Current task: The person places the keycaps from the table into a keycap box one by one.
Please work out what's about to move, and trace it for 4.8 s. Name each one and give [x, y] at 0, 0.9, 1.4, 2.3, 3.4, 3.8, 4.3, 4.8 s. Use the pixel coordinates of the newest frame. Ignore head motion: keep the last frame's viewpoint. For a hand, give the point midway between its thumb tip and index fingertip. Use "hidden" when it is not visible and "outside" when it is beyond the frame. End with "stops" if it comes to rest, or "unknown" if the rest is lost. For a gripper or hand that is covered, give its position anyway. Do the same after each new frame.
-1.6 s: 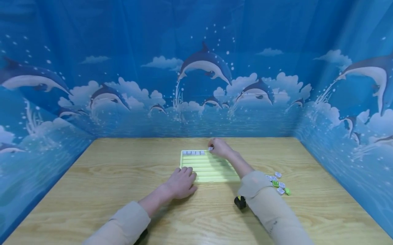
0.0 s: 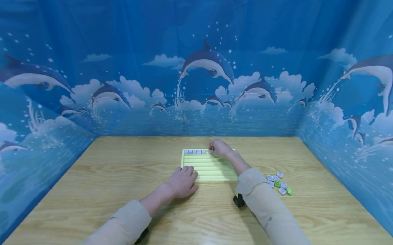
white keycap: [270, 178] [270, 178] [270, 178] [270, 178] hidden hidden [261, 168] [256, 160]
right hand: [210, 153] [208, 153] [207, 153] [233, 156] [265, 181] [265, 179] [259, 169] [254, 161]

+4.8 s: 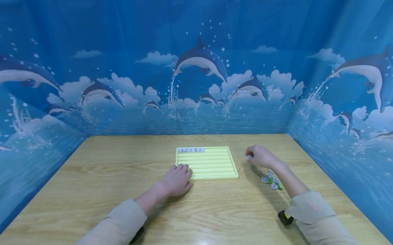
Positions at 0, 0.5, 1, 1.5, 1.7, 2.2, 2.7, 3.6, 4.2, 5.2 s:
white keycap: [249, 157] [244, 155] [241, 154] [232, 151] [229, 149] [218, 147] [210, 147] [207, 148] stops
right hand: [247, 158] [242, 156] [237, 156] [232, 152] [227, 150] [215, 148] [209, 148] [207, 149] stops

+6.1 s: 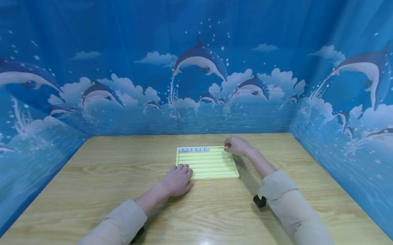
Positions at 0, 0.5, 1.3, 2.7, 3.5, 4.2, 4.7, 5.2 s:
white keycap: hidden hidden [272, 170] [263, 160] [254, 160] [245, 157] [240, 156] [233, 153]
right hand: [224, 149] [242, 154] [270, 169] [265, 163] [253, 160] [244, 158] [238, 157] [231, 153]

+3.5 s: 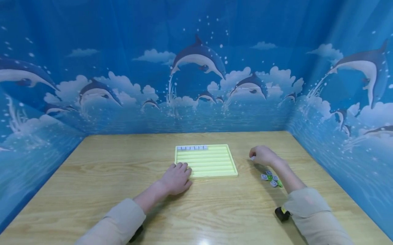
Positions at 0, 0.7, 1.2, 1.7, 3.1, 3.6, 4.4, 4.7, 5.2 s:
white keycap: [252, 158] [244, 155] [238, 154] [231, 151] [217, 142] [213, 143] [211, 146] stops
right hand: [252, 159] [242, 157] [237, 156] [229, 152] [215, 143] [213, 144] [211, 147] stops

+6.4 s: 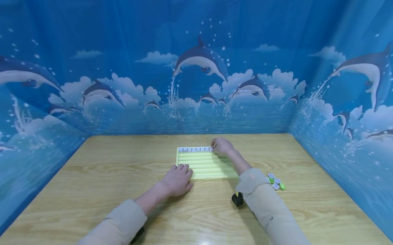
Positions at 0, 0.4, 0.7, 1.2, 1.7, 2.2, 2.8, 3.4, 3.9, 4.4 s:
white keycap: [271, 176] [271, 176] [271, 176] [271, 176] [266, 177] [261, 178] [259, 172] [252, 167] [246, 161] [240, 159]
right hand: [212, 149] [222, 148] [234, 150] [256, 167] [261, 175] [256, 180] [257, 175] [251, 168] [244, 162] [238, 161]

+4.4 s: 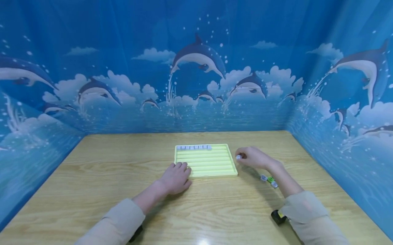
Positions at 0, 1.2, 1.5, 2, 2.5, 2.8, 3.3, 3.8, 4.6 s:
white keycap: [238, 157] [226, 147] [221, 145] [216, 145] [214, 146] stops
right hand: [236, 159] [223, 146] [219, 145] [215, 145] [215, 147] [214, 147] [213, 148] [212, 148] [225, 153]

